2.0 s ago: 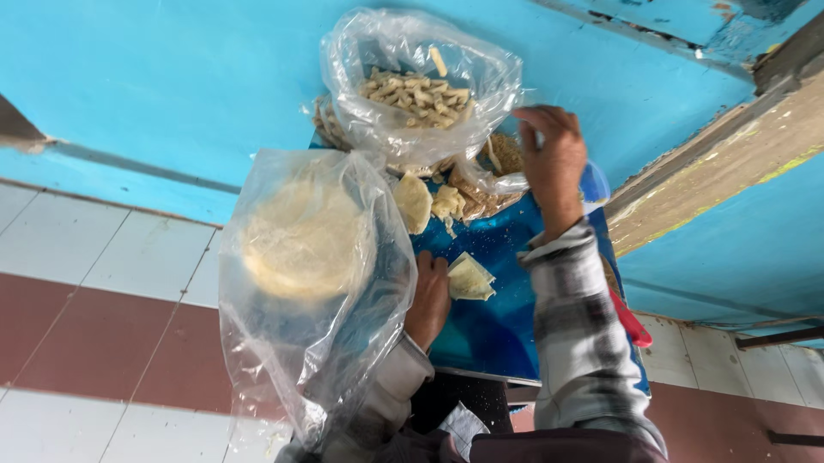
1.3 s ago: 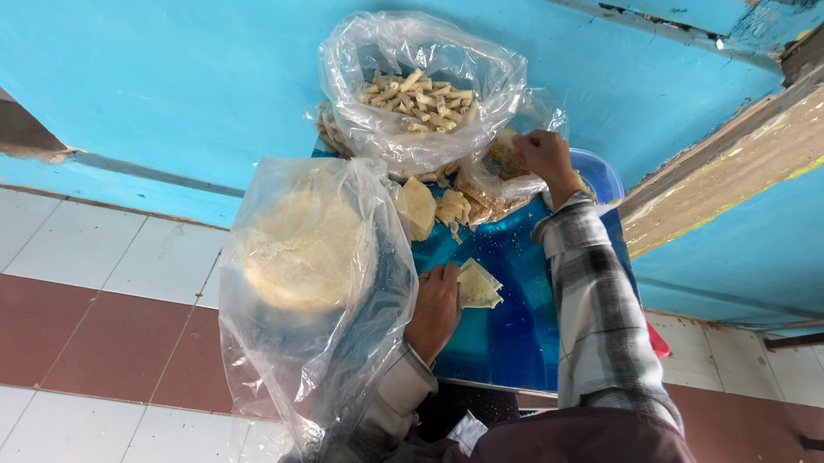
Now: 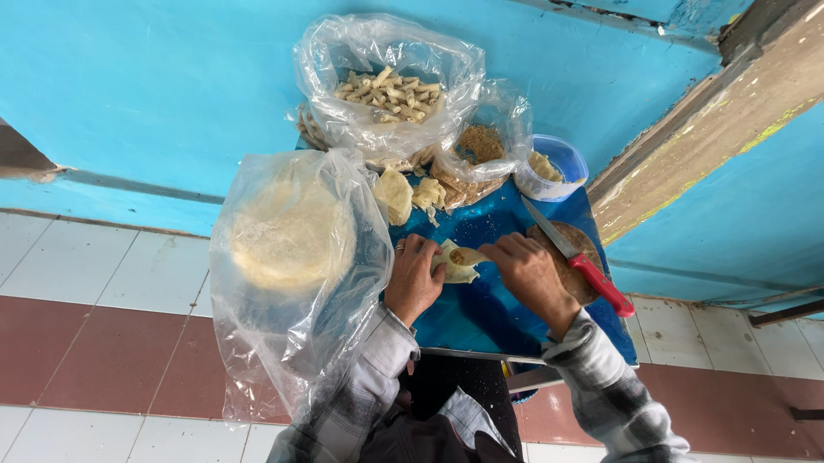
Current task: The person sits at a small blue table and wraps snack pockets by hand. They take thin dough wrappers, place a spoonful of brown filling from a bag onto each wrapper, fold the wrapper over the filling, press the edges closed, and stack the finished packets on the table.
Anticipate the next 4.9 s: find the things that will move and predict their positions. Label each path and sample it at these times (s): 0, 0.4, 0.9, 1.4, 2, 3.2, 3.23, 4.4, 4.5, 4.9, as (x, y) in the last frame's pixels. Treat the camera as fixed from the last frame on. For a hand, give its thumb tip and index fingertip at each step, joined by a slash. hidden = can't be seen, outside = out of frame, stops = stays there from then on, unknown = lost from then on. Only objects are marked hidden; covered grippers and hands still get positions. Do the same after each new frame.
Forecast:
small pale plastic spoon: (466, 256) (454, 264) (471, 248) (473, 139) (473, 130) stops
thin dough wrapper: (456, 264) (451, 262) (452, 265) (451, 262) (450, 257) (453, 246) (454, 245) (452, 239) stops
left hand: (442, 268)/(437, 253) (440, 277)/(438, 256) (434, 280)/(439, 268) (425, 265)/(416, 268) (431, 261)/(417, 257) (445, 268)/(443, 256) (445, 269)/(443, 255) (445, 246)/(443, 243) stops
right hand: (498, 256)/(483, 248) (485, 283)/(468, 263) (496, 258)/(485, 241) (491, 159)/(494, 149) (470, 266)/(482, 262) (457, 269)/(458, 252) (456, 270)/(458, 252) (455, 256)/(455, 251) (451, 262)/(455, 254) (452, 248)/(454, 242)

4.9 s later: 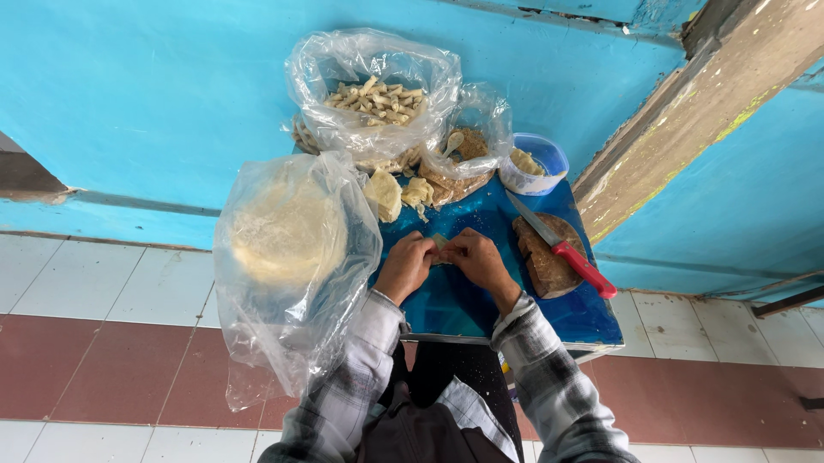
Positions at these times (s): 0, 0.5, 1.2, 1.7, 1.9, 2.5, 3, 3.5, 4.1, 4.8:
left hand: (433, 256)/(431, 253) (433, 254)/(430, 252) (435, 252)/(430, 253) (434, 254)/(430, 254) (435, 258)/(429, 255) (431, 258)/(431, 254) (429, 254)/(429, 252) (430, 252)/(430, 245) (428, 245)/(430, 241) (434, 231)/(428, 238)
right hand: (441, 256)/(443, 250) (441, 261)/(441, 253) (455, 266)/(448, 256) (454, 263)/(451, 249) (442, 263)/(441, 251) (439, 254)/(443, 249) (442, 256)/(444, 253) (443, 254)/(444, 248) stops

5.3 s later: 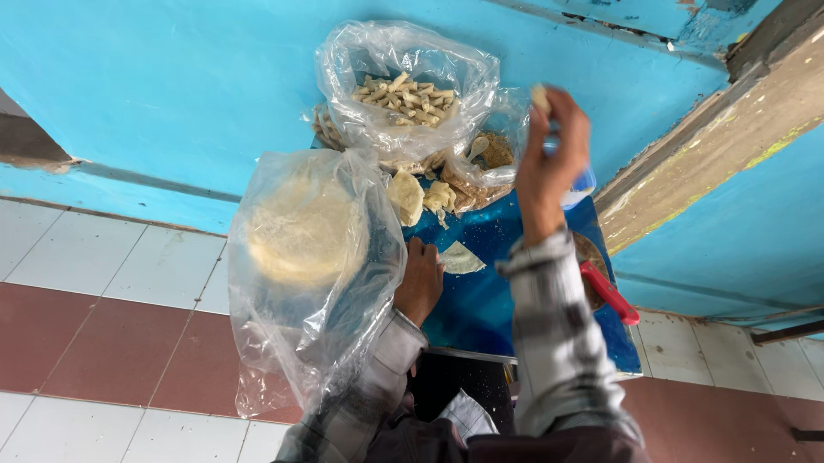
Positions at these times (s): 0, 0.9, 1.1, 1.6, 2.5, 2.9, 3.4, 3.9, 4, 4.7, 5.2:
small pale plastic spoon: (478, 147) (474, 142) (483, 141) (475, 163) (470, 165) (497, 161) (459, 258) (453, 263) stops
thin dough wrapper: (461, 260) (461, 260) (455, 265) (452, 267) (454, 268) (455, 268) (449, 267) stops
left hand: (444, 267)/(432, 264) (443, 270)/(440, 259) (436, 274)/(434, 257) (432, 274)/(431, 257) (433, 277)/(433, 261) (437, 275)/(433, 261) (430, 269)/(426, 254) (424, 264)/(423, 253) stops
right hand: (537, 113)/(547, 99) (461, 148)/(481, 150) (489, 155)/(497, 153) (489, 159)/(480, 160) (477, 163)/(474, 163) (508, 163)/(509, 160) (474, 253)/(474, 250) (483, 271)/(469, 254) (486, 274)/(473, 256) (482, 272)/(464, 252) (481, 276)/(463, 258)

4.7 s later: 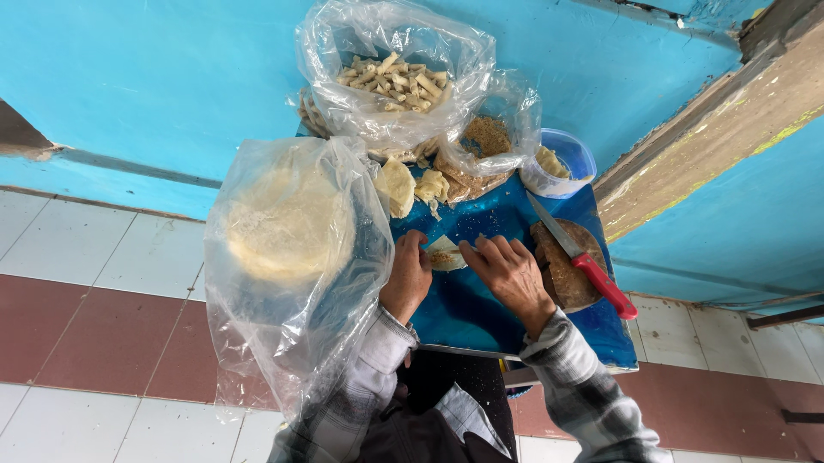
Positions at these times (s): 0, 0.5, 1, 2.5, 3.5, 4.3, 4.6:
small pale plastic spoon: (448, 251) (449, 253) (497, 159) (493, 142) stops
left hand: (422, 254)/(422, 240) (422, 254)/(422, 242) (433, 256)/(434, 243) (437, 254)/(441, 236) (432, 241)/(428, 232) (434, 246)/(429, 245) (436, 251)/(433, 249)
right hand: (481, 260)/(462, 240) (480, 265)/(462, 247) (518, 168)/(516, 156) (440, 266)/(442, 252) (442, 260)/(442, 254) (442, 262)/(446, 253) (442, 249)/(444, 245)

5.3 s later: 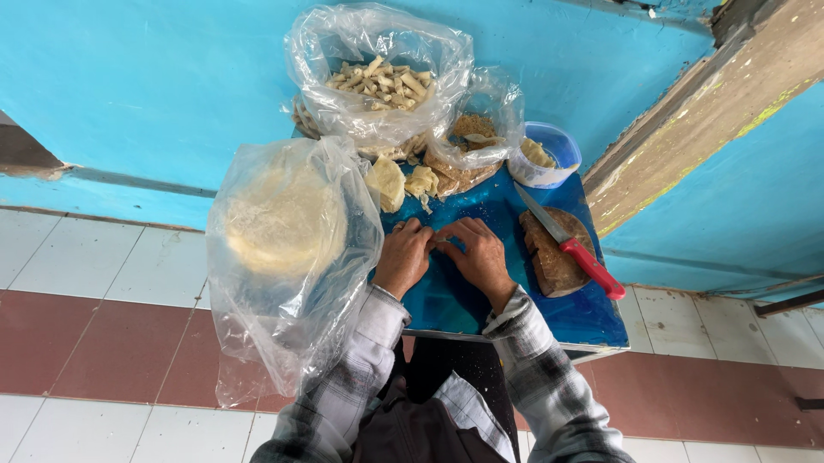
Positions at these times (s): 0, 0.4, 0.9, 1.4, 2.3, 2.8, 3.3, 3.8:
thin dough wrapper: (435, 239) (435, 234) (434, 228) (437, 224) (521, 181) (454, 50) hidden hidden
left hand: (430, 242)/(428, 240) (427, 237)/(426, 234) (422, 231)/(421, 225) (435, 219)/(430, 221) (423, 247)/(420, 235) (426, 269)/(426, 263) (415, 268)/(413, 259) (414, 267)/(414, 261)
right hand: (440, 247)/(442, 237) (443, 235)/(441, 229) (440, 237)/(436, 208) (440, 232)/(441, 218) (517, 182)/(527, 177) (463, 54)/(462, 49) (453, 221)/(458, 192) (394, 213)/(381, 182)

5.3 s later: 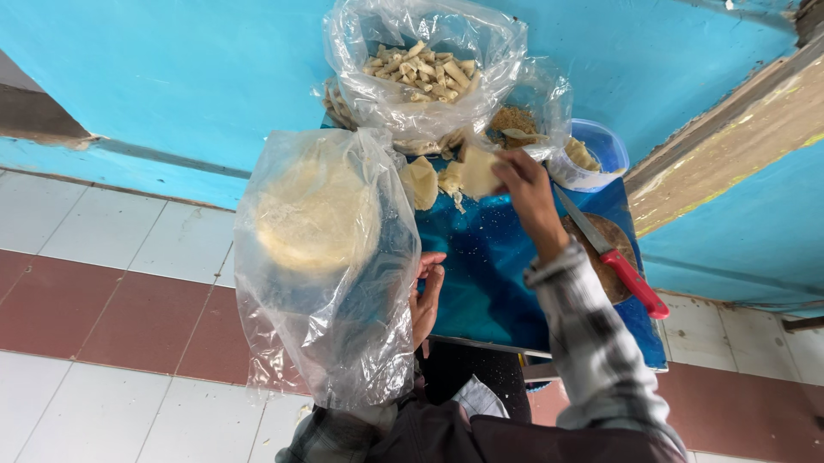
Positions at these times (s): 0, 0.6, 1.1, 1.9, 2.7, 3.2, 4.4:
small stack of dough wrappers: (480, 172) (477, 411) (470, 405) (480, 394) stops
left hand: (442, 268)/(442, 258) (466, 411)/(479, 408) (465, 406)/(475, 402) (471, 392)/(477, 394) (473, 389)/(480, 392) (471, 385)/(478, 387) (473, 385)/(480, 383)
right hand: (497, 165)/(492, 161) (433, 331)/(425, 285) (453, 264)/(462, 217) (409, 261)/(412, 221) (467, 241)/(491, 204) (526, 199)/(526, 195) (471, 208)/(472, 196)

